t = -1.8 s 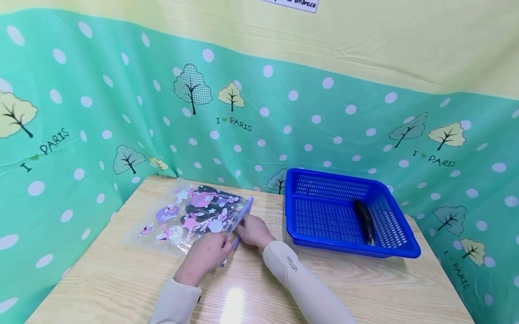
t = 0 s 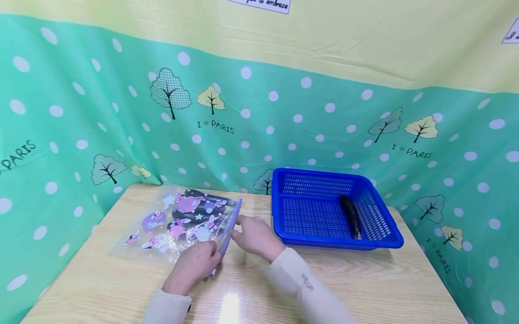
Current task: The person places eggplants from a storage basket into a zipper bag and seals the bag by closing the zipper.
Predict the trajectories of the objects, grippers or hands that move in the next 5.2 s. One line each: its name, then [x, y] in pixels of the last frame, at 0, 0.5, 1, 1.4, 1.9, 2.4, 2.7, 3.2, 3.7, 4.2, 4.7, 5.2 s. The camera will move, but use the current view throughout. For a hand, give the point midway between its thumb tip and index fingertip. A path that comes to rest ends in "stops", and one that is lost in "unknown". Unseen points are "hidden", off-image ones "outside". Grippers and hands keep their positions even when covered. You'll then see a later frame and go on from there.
dark purple eggplant: [351, 216] [352, 216] [352, 217] [347, 214] [317, 207] [303, 194] [301, 194] [301, 191] [291, 188] [237, 234] [221, 218] [211, 222]
left hand: [213, 259] [212, 258] [211, 252] [211, 245] [207, 241] [209, 238] [209, 234] [208, 232] [204, 228] stops
right hand: [229, 227] [302, 192] [350, 217] [352, 227] [326, 215] [308, 192] [301, 193] [304, 190] [298, 192] [245, 238] [229, 219] [225, 217]

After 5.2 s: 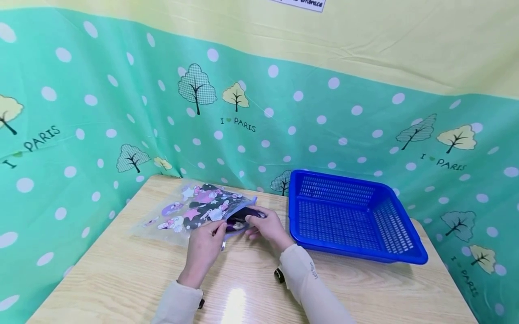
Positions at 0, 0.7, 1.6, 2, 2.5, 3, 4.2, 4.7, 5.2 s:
dark purple eggplant: [229, 219] [208, 230] [201, 237] [201, 239] [201, 242] [201, 243] [201, 243] [199, 232] hidden
left hand: [222, 224] [222, 225] [224, 227] [228, 234] [231, 251] [231, 258] [229, 263] [221, 238] [222, 225]
right hand: [241, 215] [229, 218] [239, 221] [240, 222] [249, 231] [241, 249] [228, 253] [223, 236] [226, 221]

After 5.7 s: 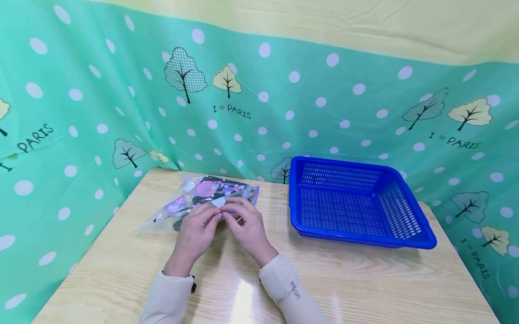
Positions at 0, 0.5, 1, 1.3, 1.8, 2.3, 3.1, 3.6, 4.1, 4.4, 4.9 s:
left hand: [218, 215] [218, 216] [218, 215] [215, 214] [212, 213] [210, 212] [215, 217] [213, 216] [207, 214] [208, 214] [204, 212]
right hand: [218, 213] [219, 214] [220, 214] [222, 214] [225, 213] [227, 213] [226, 213] [225, 212] [222, 206] [226, 204] [230, 202]

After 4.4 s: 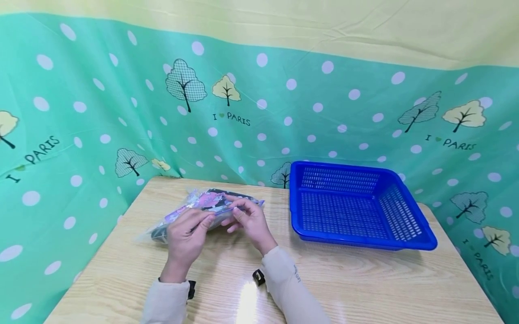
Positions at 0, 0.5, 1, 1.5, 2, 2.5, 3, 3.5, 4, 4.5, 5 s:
left hand: [209, 219] [206, 217] [202, 215] [198, 215] [190, 214] [183, 212] [176, 212] [173, 211] [169, 211] [173, 212] [205, 226]
right hand: [227, 209] [232, 207] [235, 203] [239, 200] [239, 198] [242, 196] [245, 193] [248, 191] [249, 189] [250, 189] [253, 192]

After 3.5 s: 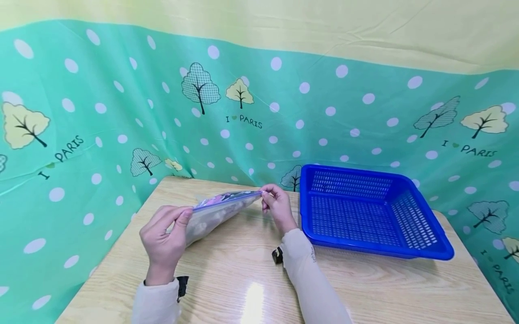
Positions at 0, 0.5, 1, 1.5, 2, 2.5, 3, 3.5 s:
clear zipper bag with cartoon print: [212, 215] [212, 215] [212, 215] [214, 221] [219, 233] [222, 237] [221, 237] hidden
left hand: [187, 211] [183, 210] [187, 212] [218, 227] [267, 259] [270, 281] [233, 269] unknown
right hand: [258, 193] [259, 191] [260, 191] [264, 194] [263, 197] [256, 215] [258, 247] unknown

